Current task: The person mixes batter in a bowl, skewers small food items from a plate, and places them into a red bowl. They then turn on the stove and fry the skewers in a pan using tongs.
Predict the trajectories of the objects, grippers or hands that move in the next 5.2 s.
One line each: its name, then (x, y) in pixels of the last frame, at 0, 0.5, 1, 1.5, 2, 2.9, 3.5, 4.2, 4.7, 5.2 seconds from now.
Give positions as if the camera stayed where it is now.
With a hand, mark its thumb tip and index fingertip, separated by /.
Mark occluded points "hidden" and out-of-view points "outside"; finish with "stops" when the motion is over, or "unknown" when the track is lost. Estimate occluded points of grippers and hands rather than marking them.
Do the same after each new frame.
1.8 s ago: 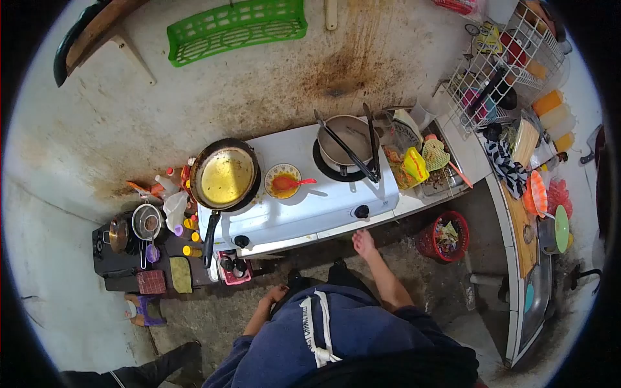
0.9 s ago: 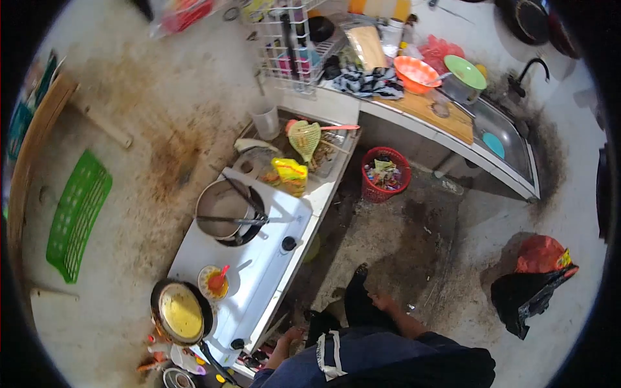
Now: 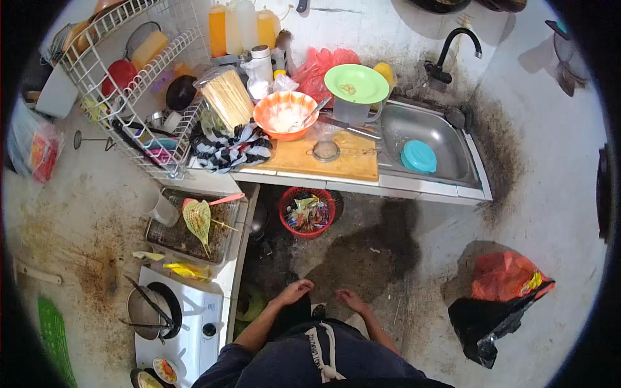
metal spoon: (315, 111) (315, 111) (297, 118) (295, 118) (295, 116) (295, 109) (309, 121) stops
wooden skewer: (224, 225) (224, 225) (224, 225) (224, 225) (224, 225) (224, 225) (224, 225) (226, 226) (218, 206) (280, 150)
left hand: (307, 288)/(312, 285) (273, 144)/(256, 129) (289, 132)/(260, 113) (290, 131)/(259, 116) (291, 130)/(258, 115) (294, 129)/(259, 113) (268, 144)/(267, 138) (240, 234)/(230, 235) (226, 219)/(218, 216) (287, 157)/(290, 149)
right hand: (340, 293)/(336, 292) (324, 146)/(323, 143) (308, 111)/(308, 109) (309, 112)/(306, 111) (316, 111)/(307, 110) (312, 102)/(313, 104) (290, 102)/(287, 94) (235, 224)/(237, 218) (233, 217)/(231, 216) (287, 162)/(283, 161)

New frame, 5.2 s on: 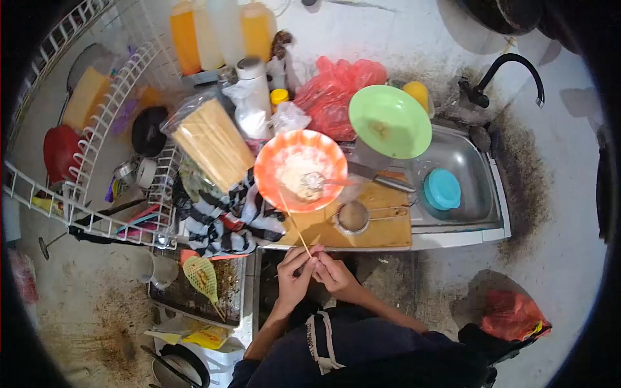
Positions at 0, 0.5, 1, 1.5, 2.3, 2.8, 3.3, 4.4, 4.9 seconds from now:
wooden skewer: (296, 225) (439, 140) (432, 138) (426, 141) (413, 130) (429, 130) (420, 128) (421, 132) (418, 134)
small pale food ball: hidden hidden hidden hidden hidden (376, 105) (384, 118) (384, 100) (385, 96)
left hand: (315, 259)/(316, 246) (385, 138)/(387, 122) (375, 128)/(376, 119) (373, 117)/(371, 112) (371, 120)/(371, 114) (380, 107)/(376, 101) (386, 122)/(380, 115) (385, 105)/(382, 97) (386, 102)/(379, 94)
right hand: (315, 267)/(308, 260) (459, 177)/(450, 175) (458, 165)/(450, 162) (453, 168)/(445, 165) (438, 159)/(433, 148) (451, 159)/(445, 147) (450, 159)/(443, 146) (452, 169)/(450, 159) (447, 172)/(445, 161)

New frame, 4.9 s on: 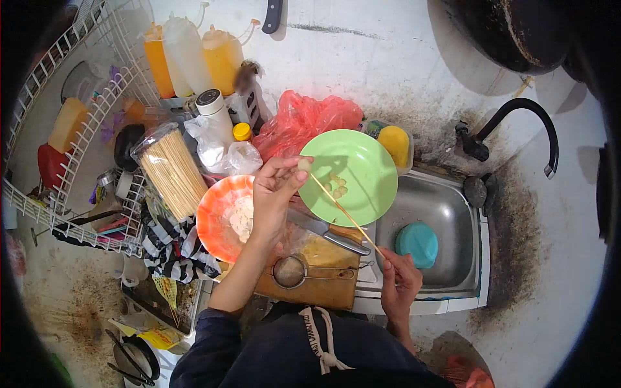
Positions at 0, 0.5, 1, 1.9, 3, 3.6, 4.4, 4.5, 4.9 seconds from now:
wooden skewer: (345, 214) (346, 215) (350, 216) (345, 207) (357, 201) (349, 205) stops
small pale food ball: (305, 165) (310, 171) (321, 178) (335, 194) (350, 191) (340, 192) stops
small pale food ball: hidden hidden hidden hidden (321, 157) (316, 159) (328, 167) (329, 167) (334, 175)
left hand: (303, 173)/(299, 162) (312, 182)/(301, 174) (324, 189)/(311, 185) (336, 204)/(328, 197) (322, 163)/(323, 149) (316, 165)/(316, 155) (326, 177)/(325, 163) (327, 177)/(326, 165) (333, 185)/(332, 170)
right hand: (383, 260)/(382, 248) (378, 261)/(376, 249) (379, 258)/(378, 246) (375, 254)/(374, 242) (392, 249)/(389, 239) (381, 255)/(380, 242) stops

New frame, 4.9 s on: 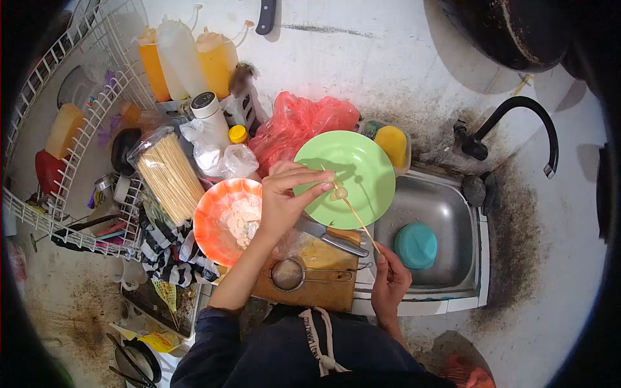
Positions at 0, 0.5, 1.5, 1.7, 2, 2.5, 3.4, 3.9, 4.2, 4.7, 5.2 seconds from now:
wooden skewer: (349, 207) (350, 209) (387, 207) (383, 208) (376, 208) (357, 206) (357, 208) (350, 207) stops
small pale food ball: (341, 193) (343, 194) (377, 185) (373, 186) (365, 188) (349, 193) (347, 192) (341, 190) stops
small pale food ball: (330, 178) (334, 186) (369, 171) (364, 174) (356, 176) (338, 181) (339, 181) (333, 179) stops
small pale food ball: hidden hidden (332, 191) (334, 194) (333, 188) (323, 158) (333, 171) (325, 168) stops
left hand: (329, 188)/(327, 174) (331, 195)/(331, 181) (333, 198)/(327, 191) (332, 197)/(325, 192) (330, 192)/(330, 184) (324, 166)/(323, 155) (332, 177)/(332, 170) (325, 175)/(319, 145) (334, 180)/(320, 152) (329, 179)/(322, 155) (318, 182)/(316, 160)
right hand: (380, 257)/(378, 244) (381, 257)/(379, 245) (406, 250)/(404, 238) (403, 249)/(399, 239) (399, 249)/(395, 240) (388, 253)/(384, 243) (384, 254)/(380, 243) (379, 257)/(376, 244) stops

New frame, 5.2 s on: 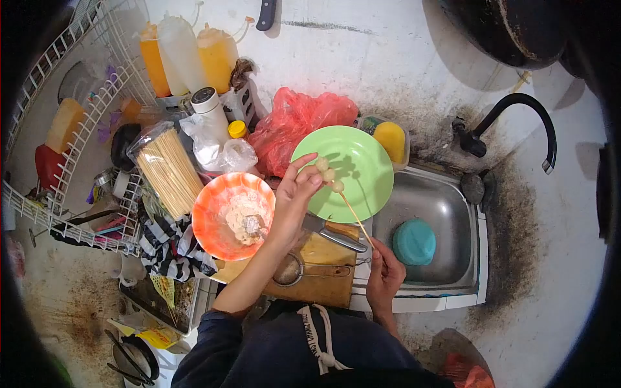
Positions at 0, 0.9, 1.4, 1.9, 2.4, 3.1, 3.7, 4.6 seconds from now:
wooden skewer: (347, 204) (348, 210) (339, 211) (332, 224) (306, 243) (180, 331) outside outside
small pale food ball: (337, 186) (340, 195) (329, 193) (320, 209) (291, 232) (159, 325) outside outside
small pale food ball: (329, 176) (333, 186) (322, 183) (311, 199) (280, 224) (151, 319) outside outside
small pale food ball: (322, 165) (324, 173) (314, 171) (303, 190) (272, 214) (143, 313) outside outside
left hand: (316, 174)/(314, 153) (329, 186)/(314, 150) (312, 185)/(324, 172) (299, 195)/(318, 188) (287, 249)/(280, 220) (204, 377)/(199, 369) outside outside
right hand: (375, 251)/(373, 239) (372, 254)/(369, 244) (366, 257)/(363, 247) (362, 266)/(355, 257) (339, 280)/(333, 271) (213, 375)/(212, 371) outside outside

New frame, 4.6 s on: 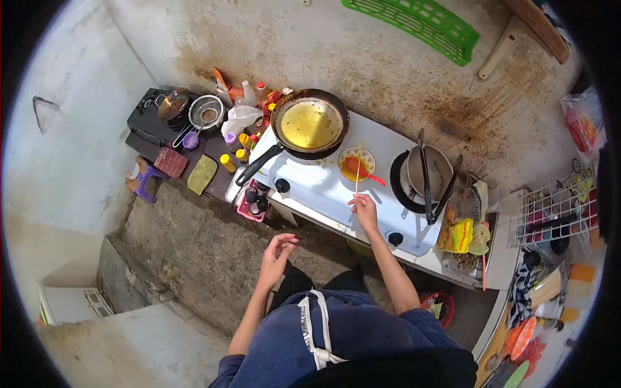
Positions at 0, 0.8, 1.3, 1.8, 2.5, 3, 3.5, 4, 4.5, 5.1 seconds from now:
black-handled frying pan: (310, 123) (309, 122) (305, 119) (266, 94) (239, 89) (238, 94) (239, 95) (240, 99) stops
left hand: (292, 246)/(293, 236) (262, 172)/(259, 168) (261, 169)/(259, 170) (217, 151)/(215, 152) (197, 150)/(197, 151) (194, 154)/(194, 156) (194, 155)/(194, 158) (194, 159)/(194, 161) stops
right hand: (355, 197)/(353, 195) (284, 192)/(277, 192) (284, 186)/(280, 180) stops

